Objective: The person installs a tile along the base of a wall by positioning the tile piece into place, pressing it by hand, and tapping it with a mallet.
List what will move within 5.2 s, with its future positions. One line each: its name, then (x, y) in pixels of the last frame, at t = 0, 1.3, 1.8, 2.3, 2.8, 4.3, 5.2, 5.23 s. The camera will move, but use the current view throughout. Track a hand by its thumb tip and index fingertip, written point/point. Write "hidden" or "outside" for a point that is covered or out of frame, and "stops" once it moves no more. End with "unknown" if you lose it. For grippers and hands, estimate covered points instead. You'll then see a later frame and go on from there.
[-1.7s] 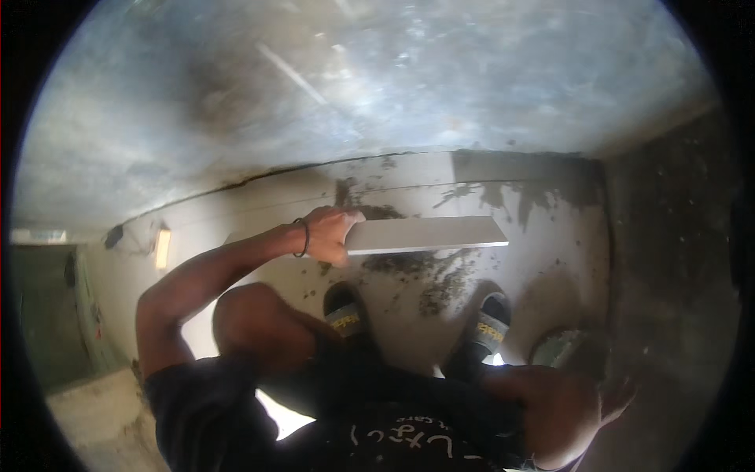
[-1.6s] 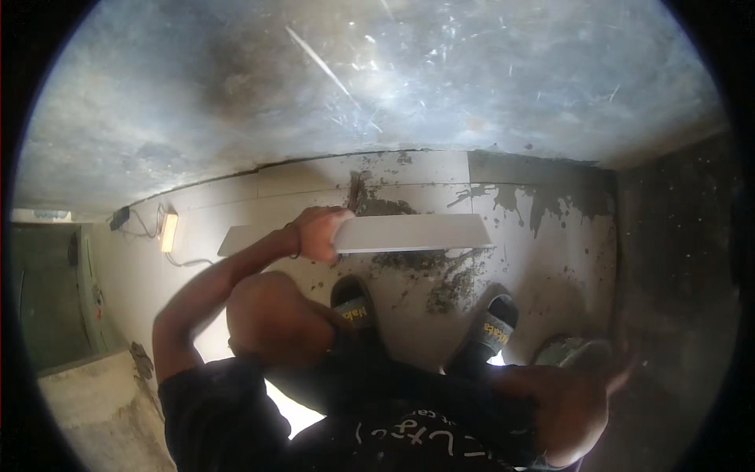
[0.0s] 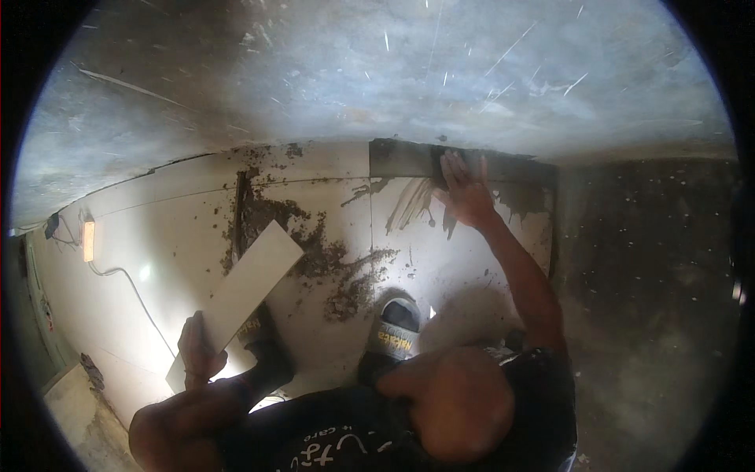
left hand: (217, 348)/(201, 311) (214, 343)/(202, 309) (212, 345)/(201, 313) (211, 345)/(201, 313) (212, 346)/(199, 313) (214, 348)/(199, 316) (216, 358)/(200, 327) (216, 358)/(200, 326)
right hand: (448, 186)/(428, 167) (519, 225)/(536, 220) (523, 207)/(536, 211) (524, 208)/(531, 209) (502, 210)/(523, 209) (424, 187)/(447, 172) (395, 174)/(417, 157) (393, 175)/(415, 157)

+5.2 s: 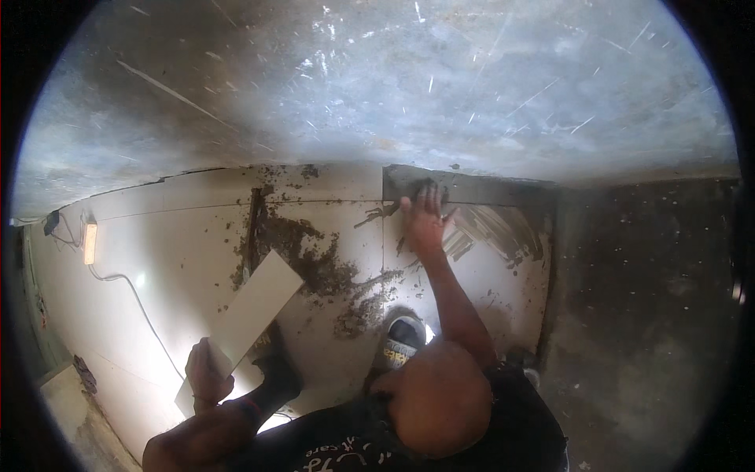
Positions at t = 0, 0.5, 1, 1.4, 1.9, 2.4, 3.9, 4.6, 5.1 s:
long white tile strip: (236, 328) (238, 327) (238, 324) (236, 315) (261, 269) (359, 253) (433, 215) (466, 190) (462, 186)
left hand: (222, 372)/(208, 340) (224, 370)/(208, 337) (221, 368)/(208, 335) (218, 360)/(208, 330) (217, 314)/(221, 264) (337, 277)/(357, 224) (331, 204)/(331, 205) (372, 186)/(363, 186) (369, 179)/(360, 179)
right hand: (402, 199)/(423, 181) (402, 210)/(412, 185) (445, 223)/(435, 205) (416, 258)/(419, 230) (507, 248)/(519, 237) (528, 215)/(525, 218) (500, 222)/(503, 215) (512, 198)/(510, 198) (508, 194)/(523, 193)

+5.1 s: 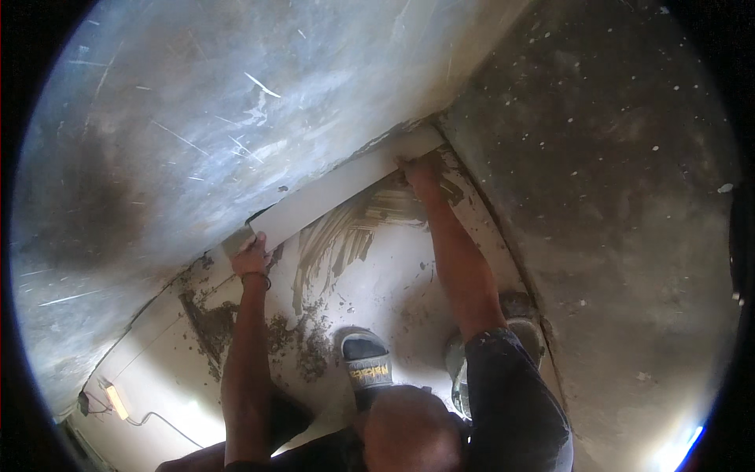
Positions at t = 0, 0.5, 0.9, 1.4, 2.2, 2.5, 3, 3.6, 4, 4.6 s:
long white tile strip: (348, 182) (353, 180) (352, 181) (356, 185) (357, 185) (362, 184) (365, 184) (362, 178) (350, 183) (343, 182)
left hand: (262, 233)/(260, 236) (270, 240)/(272, 243) (280, 245)/(269, 243) (308, 245)/(276, 227) (312, 234)/(284, 217) (314, 239)/(292, 223) (331, 222)/(295, 212) (316, 227)/(293, 214) (303, 236)/(289, 219) (283, 241)/(274, 213)
right hand: (402, 156)/(417, 145) (407, 156)/(420, 155) (408, 161)/(423, 165) (426, 152)/(438, 136) (415, 141)/(421, 132) (420, 143)/(425, 134) (436, 144)/(441, 137) (375, 201)/(365, 190) (318, 221)/(300, 208) (313, 216)/(295, 200)

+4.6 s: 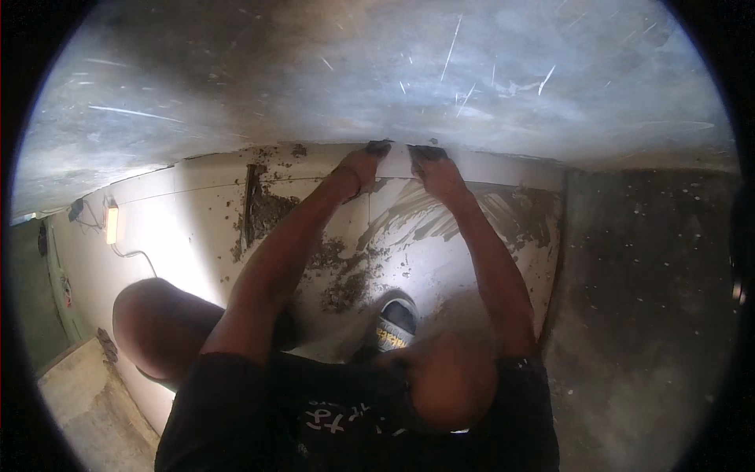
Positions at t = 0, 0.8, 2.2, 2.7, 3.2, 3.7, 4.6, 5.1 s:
left hand: (378, 173)/(385, 145) (367, 172)/(377, 156) (484, 371)/(575, 365) (486, 349)/(572, 325) (471, 354)/(570, 310) (504, 358)/(630, 285) (346, 173)/(375, 169) (360, 188)/(374, 183)
right hand: (420, 172)/(413, 147) (455, 180)/(454, 160) (463, 240)/(472, 225) (473, 262)/(487, 249) (473, 291)/(482, 277) (500, 308)/(519, 297) (434, 413)/(442, 412) (489, 389)/(495, 388)

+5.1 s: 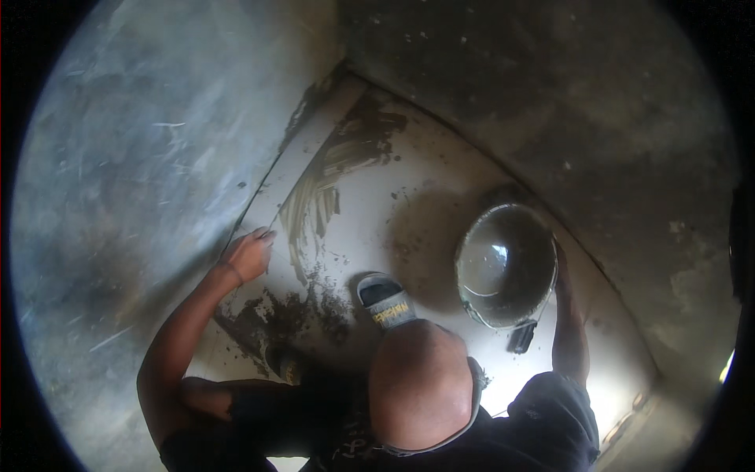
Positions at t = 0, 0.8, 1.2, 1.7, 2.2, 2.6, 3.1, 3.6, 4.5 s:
rubber mallet with wooden handle: hidden hidden (485, 150) (336, 133) (347, 118) (335, 130) (339, 135) (310, 179) (302, 188)
left hand: (264, 255)/(270, 241) (297, 186)/(283, 169) (297, 185)/(284, 168) (297, 194)/(289, 172) (299, 196)/(301, 199) (301, 201)/(300, 199) (306, 213)/(301, 204) (287, 228)/(267, 211) (287, 234)/(286, 235)
right hand: (541, 250)/(545, 243) (547, 222)/(551, 220) (508, 182)/(511, 167) (313, 155)/(326, 144) (318, 119)/(319, 118) (312, 121)/(315, 130) (323, 129)/(318, 129) (288, 169)/(293, 172) (280, 184)/(279, 176)

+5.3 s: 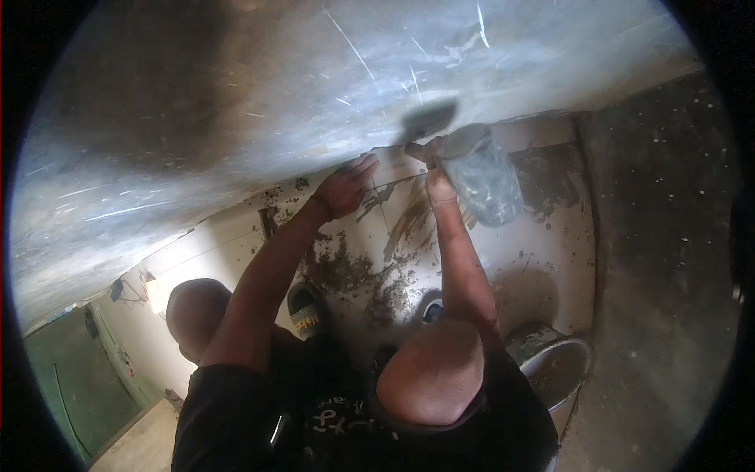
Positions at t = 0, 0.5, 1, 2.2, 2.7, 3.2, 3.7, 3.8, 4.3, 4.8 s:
rubber mallet with wooden handle: (461, 168) (537, 202) (564, 179) (552, 161) (524, 171) (532, 162) (614, 179) (614, 168) (633, 191) (585, 155)
left hand: (364, 189)/(377, 162) (394, 178)/(402, 151) (431, 170)/(444, 146) (421, 173)/(448, 154) (420, 169)/(441, 147) (424, 173)/(443, 162) (456, 169)/(475, 150) (461, 170)/(478, 150) (494, 156)/(502, 139) (489, 159)/(501, 146)
right hand: (437, 150)/(442, 132) (526, 172)/(522, 176) (550, 148)/(542, 150) (522, 135)/(520, 133) (511, 139)/(504, 145) (517, 131)/(512, 143) (604, 157)/(608, 153) (606, 157)/(607, 153) (610, 151)/(613, 146) (569, 136)/(577, 123)

